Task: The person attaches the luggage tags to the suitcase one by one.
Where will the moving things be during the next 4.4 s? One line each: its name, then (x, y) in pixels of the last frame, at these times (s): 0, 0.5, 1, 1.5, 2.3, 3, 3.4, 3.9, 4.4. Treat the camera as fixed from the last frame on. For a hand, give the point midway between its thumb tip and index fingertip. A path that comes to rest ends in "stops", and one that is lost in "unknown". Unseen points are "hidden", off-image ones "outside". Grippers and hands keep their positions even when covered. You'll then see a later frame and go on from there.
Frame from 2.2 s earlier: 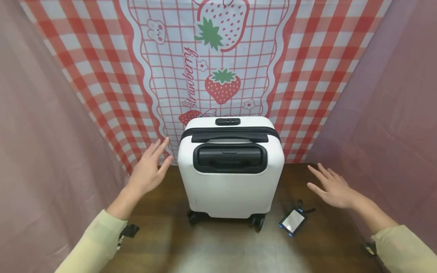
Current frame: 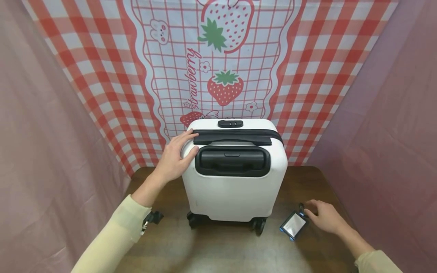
blue luggage tag with black strap: (294, 225) (294, 225) (294, 225) (293, 225) (296, 223) (306, 201) (312, 188) (315, 176) (314, 171)
right hand: (307, 206) (313, 210) (313, 218) (309, 218) (310, 214) (317, 196) (323, 182) (325, 167) (326, 161)

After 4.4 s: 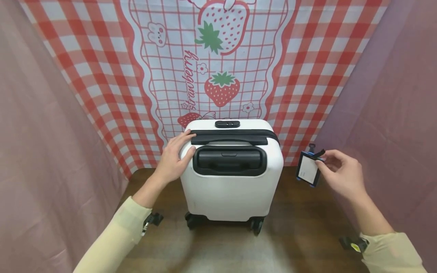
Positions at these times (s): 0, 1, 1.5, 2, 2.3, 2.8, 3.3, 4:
blue luggage tag with black strap: (309, 169) (302, 169) (302, 170) (301, 172) (297, 175) (288, 179) (277, 183) (274, 186)
left hand: (200, 141) (200, 140) (200, 141) (200, 140) (201, 139) (232, 140) (272, 150) (286, 161)
right hand: (321, 160) (316, 157) (314, 158) (313, 159) (309, 161) (298, 164) (287, 168) (283, 169)

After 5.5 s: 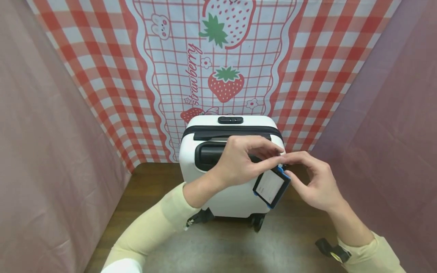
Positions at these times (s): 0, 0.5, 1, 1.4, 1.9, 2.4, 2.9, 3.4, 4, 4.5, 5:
blue luggage tag with black strap: (271, 187) (267, 186) (274, 190) (277, 189) (286, 190) (290, 185) (287, 183) (278, 181) (272, 181) (268, 178) (261, 170)
left hand: (285, 155) (281, 154) (274, 150) (270, 145) (236, 135) (207, 133) stops
right hand: (286, 168) (282, 174) (286, 176) (291, 177) (298, 176) (301, 169) (296, 165) (286, 164) (282, 162) (279, 158) (273, 151)

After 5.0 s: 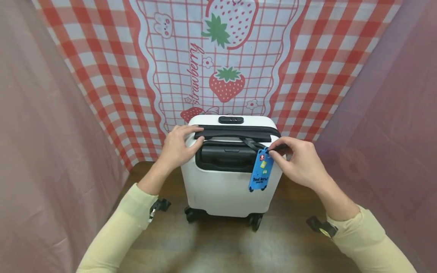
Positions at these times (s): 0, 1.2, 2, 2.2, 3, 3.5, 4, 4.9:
blue luggage tag with black strap: (262, 170) (257, 169) (245, 165) (242, 165) (230, 161) (230, 160) (235, 159) (233, 154)
left hand: (208, 133) (207, 133) (207, 133) (208, 133) (226, 122) (231, 128) (231, 125) (239, 121)
right hand: (274, 151) (263, 152) (249, 146) (247, 146) (240, 142) (240, 142) (242, 136) (244, 123)

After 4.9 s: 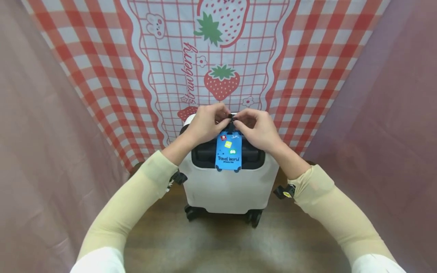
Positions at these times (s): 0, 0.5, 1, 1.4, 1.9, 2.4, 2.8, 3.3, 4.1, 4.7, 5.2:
left hand: (233, 118) (234, 122) (235, 122) (234, 122) (238, 125) (237, 125) (236, 126) (236, 127) (235, 129) stops

